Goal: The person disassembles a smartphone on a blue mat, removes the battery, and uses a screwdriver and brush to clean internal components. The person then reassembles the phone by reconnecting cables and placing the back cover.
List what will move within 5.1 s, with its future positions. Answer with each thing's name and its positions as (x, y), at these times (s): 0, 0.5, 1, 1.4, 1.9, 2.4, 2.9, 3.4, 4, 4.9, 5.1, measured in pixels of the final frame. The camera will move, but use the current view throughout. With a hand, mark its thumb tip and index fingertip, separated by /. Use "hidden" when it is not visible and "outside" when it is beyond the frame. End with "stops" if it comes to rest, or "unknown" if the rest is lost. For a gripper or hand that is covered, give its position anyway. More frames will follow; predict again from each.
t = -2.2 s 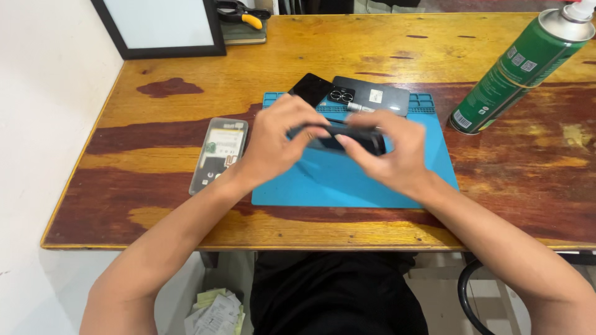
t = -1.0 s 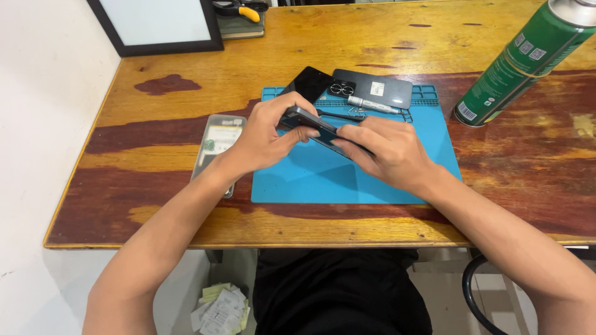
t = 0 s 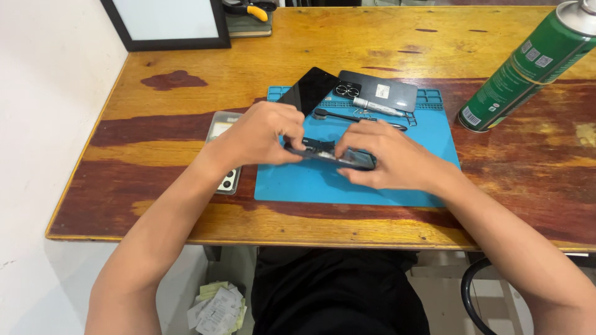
opened smartphone with exposed battery: (330, 154) (330, 165) (333, 165) (331, 164) (334, 170) (340, 168) (339, 167) (342, 156) (343, 168) stops
silver precision screwdriver: (379, 107) (379, 107) (379, 107) (379, 107) (379, 107) (379, 107) (379, 107) (379, 107) (385, 106) (417, 85) (412, 81)
black cleaning brush: (356, 119) (356, 119) (356, 119) (356, 119) (356, 119) (356, 119) (356, 119) (356, 119) (356, 119) (297, 67) (278, 75)
left hand: (304, 158)/(295, 147) (300, 188)/(304, 148) (295, 188)/(306, 142) (298, 188)/(305, 147) (316, 156)/(312, 155) (320, 145)/(301, 155) (320, 141)/(311, 149) (318, 150)/(315, 141) (312, 150)/(321, 133) (260, 81)/(256, 72) (255, 90)/(249, 82)
right hand: (345, 177)/(343, 158) (346, 195)/(341, 155) (359, 194)/(353, 146) (355, 191)/(350, 148) (372, 151)/(375, 157) (376, 143)/(383, 153) (366, 150)/(360, 150) (367, 150)/(366, 146) (392, 111)/(389, 98) (403, 106)/(413, 67) (395, 104)/(410, 58)

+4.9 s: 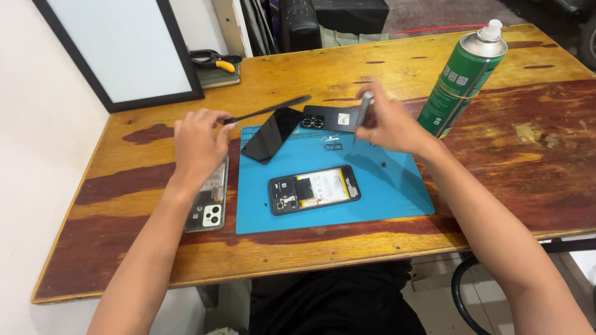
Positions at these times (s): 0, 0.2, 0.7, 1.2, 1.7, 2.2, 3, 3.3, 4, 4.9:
silver precision screwdriver: (362, 114) (356, 112) (352, 116) (353, 116) (351, 116) (348, 117) (347, 115) (358, 106) (357, 96) (367, 96)
black cleaning brush: (261, 112) (247, 119) (263, 120) (254, 121) stops
left hand: (233, 125)/(229, 119) (231, 133)/(224, 127) (294, 170)/(285, 145) (310, 154)/(305, 153) (302, 158)/(290, 149) (328, 166)/(322, 151) (329, 154)/(328, 148) (335, 150)/(336, 147) (327, 134)/(329, 136) (319, 116)/(323, 126)
right hand: (360, 131)/(361, 98) (352, 130)/(356, 92) (346, 132)/(349, 96) (347, 132)/(349, 92) (347, 132)/(349, 91) (340, 134)/(344, 89) (344, 132)/(343, 91) (352, 123)/(359, 81) (345, 110)/(376, 57) (350, 109)/(394, 65)

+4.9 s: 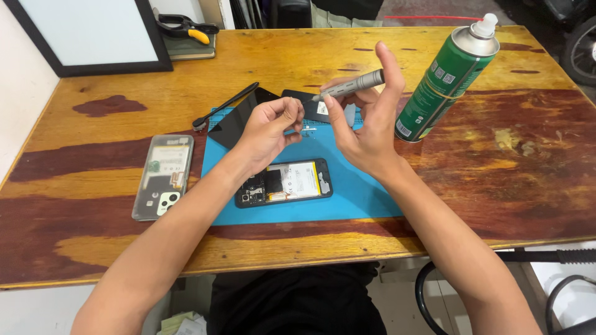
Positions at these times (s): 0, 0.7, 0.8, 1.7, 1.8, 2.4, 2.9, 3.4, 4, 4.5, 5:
silver precision screwdriver: (348, 87) (342, 87) (343, 84) (331, 112) (330, 114) (329, 115) (323, 120) (326, 122) (323, 122) (341, 105) (355, 100)
left hand: (296, 104)/(299, 115) (299, 109)/(302, 121) (301, 111)/(306, 121) (318, 126)/(316, 134) (320, 126)/(320, 145) (317, 124)/(317, 138) (299, 102)/(309, 124) (266, 124)/(270, 118) (274, 143)/(273, 138) (301, 120)/(295, 133) (311, 118)/(313, 129)
right hand: (329, 99)/(381, 54) (325, 103)/(368, 54) (326, 102)/(369, 55) (326, 131)/(338, 83) (327, 131)/(338, 86) (326, 136)/(336, 92) (322, 136)/(329, 100) (329, 134)/(335, 107) (321, 132)/(328, 104) (336, 112)/(359, 87) (351, 105)/(381, 86)

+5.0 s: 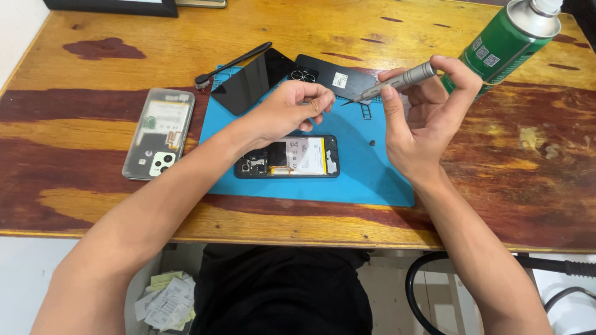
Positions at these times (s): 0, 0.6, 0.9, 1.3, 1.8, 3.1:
silver precision screwdriver: (393, 84) (390, 87) (389, 88) (389, 88) (392, 87) (356, 98)
left hand: (332, 100)/(332, 113) (336, 95)/(343, 107) (336, 94)/(343, 106) (337, 100)/(344, 110) (338, 101)/(343, 111) (336, 113)/(329, 129)
right hand: (385, 89)/(429, 70) (383, 90)/(433, 75) (382, 92)/(430, 76) (381, 93)/(428, 77) (384, 90)/(433, 80) (352, 103)/(378, 80)

